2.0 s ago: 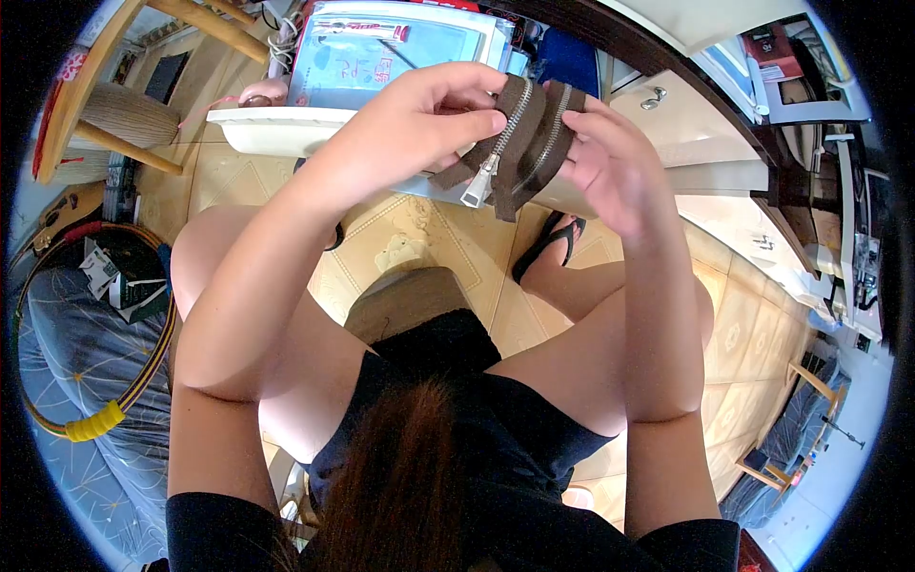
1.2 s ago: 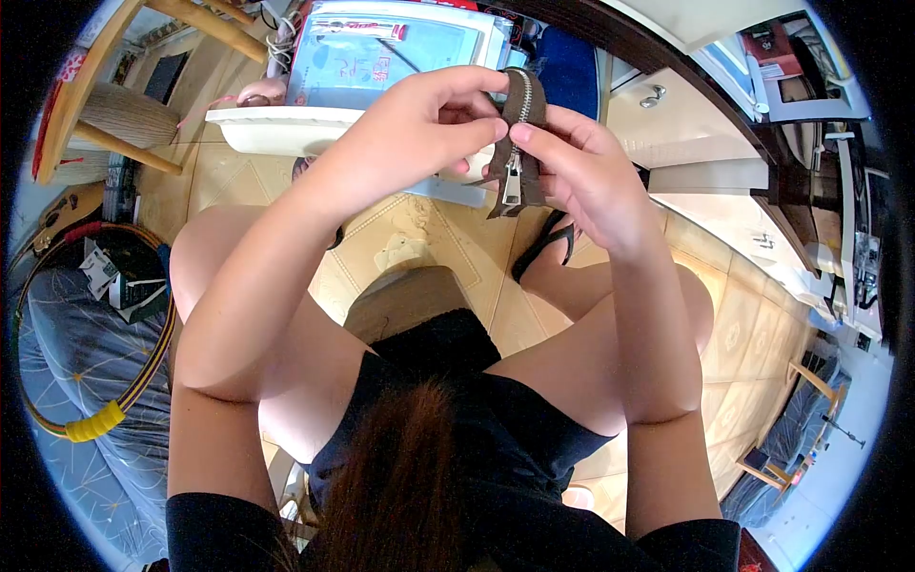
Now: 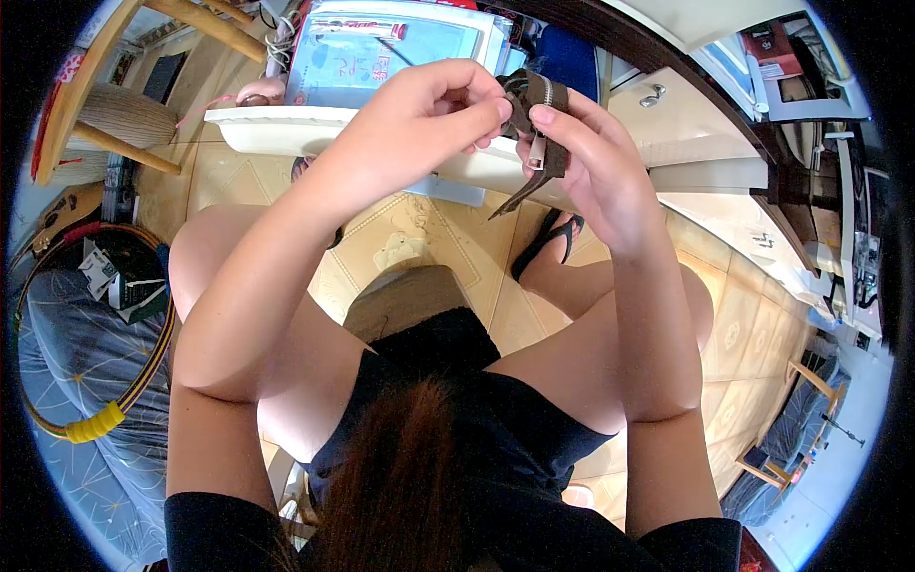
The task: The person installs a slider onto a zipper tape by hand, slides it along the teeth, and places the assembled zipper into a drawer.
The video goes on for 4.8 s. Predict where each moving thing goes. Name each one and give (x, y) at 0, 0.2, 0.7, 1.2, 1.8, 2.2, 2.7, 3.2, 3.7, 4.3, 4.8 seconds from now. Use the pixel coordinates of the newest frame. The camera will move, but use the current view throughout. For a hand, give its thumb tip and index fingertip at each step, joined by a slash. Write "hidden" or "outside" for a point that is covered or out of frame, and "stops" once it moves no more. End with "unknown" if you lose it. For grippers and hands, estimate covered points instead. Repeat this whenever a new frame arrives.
brown zipper with metal teeth and slider: (540, 109) (540, 109) (543, 103) (543, 101) (531, 107) (530, 108) (545, 105) (548, 113) (555, 110) (555, 102) (470, 107)
left hand: (508, 110)/(497, 123) (503, 109)/(491, 123) (501, 111)/(487, 126) (511, 132)/(499, 139) (507, 104)/(493, 117) (512, 99)/(501, 104) (512, 133)/(518, 110) (505, 128)/(515, 114) (505, 130)/(522, 115) (477, 59)/(481, 91) (474, 38)/(496, 63)
right hand: (542, 107)/(520, 102) (539, 109)/(518, 103) (537, 107)/(530, 101) (531, 109)/(527, 99) (522, 119)/(508, 97) (521, 121)/(506, 102) (541, 111)/(528, 93) (541, 121)/(527, 106) (548, 117)/(536, 105) (549, 115)/(530, 89) (472, 171)/(446, 155)

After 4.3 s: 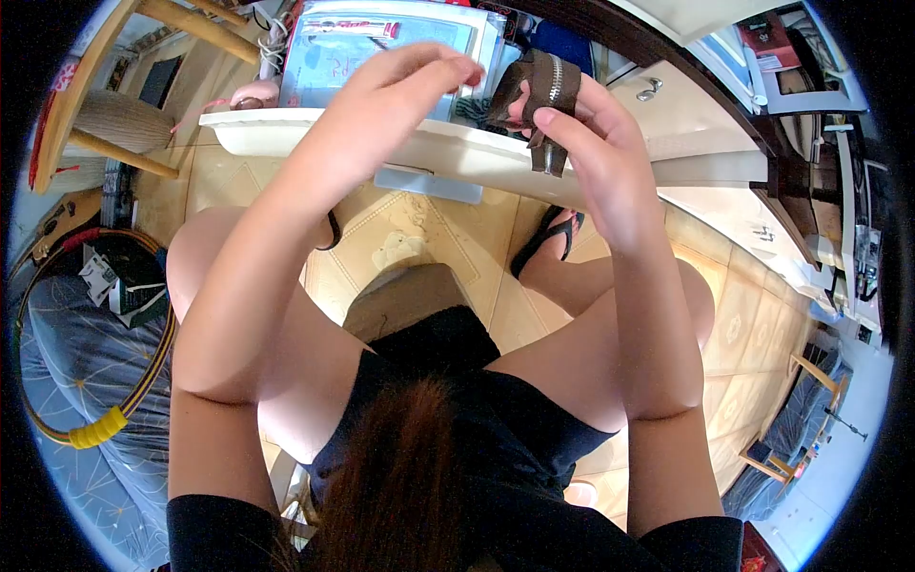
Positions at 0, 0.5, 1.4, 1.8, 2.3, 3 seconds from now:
brown zipper with metal teeth and slider: (548, 97) (461, 104) (365, 78) (369, 75) (380, 69) (398, 86)
left hand: (466, 55)/(472, 88) (463, 34)/(487, 60) outside outside outside outside
right hand: (541, 111)/(522, 84) (465, 170)/(438, 153) (433, 191)/(420, 191) (442, 183)/(426, 182) (452, 179)/(423, 169) (426, 152)/(419, 169)

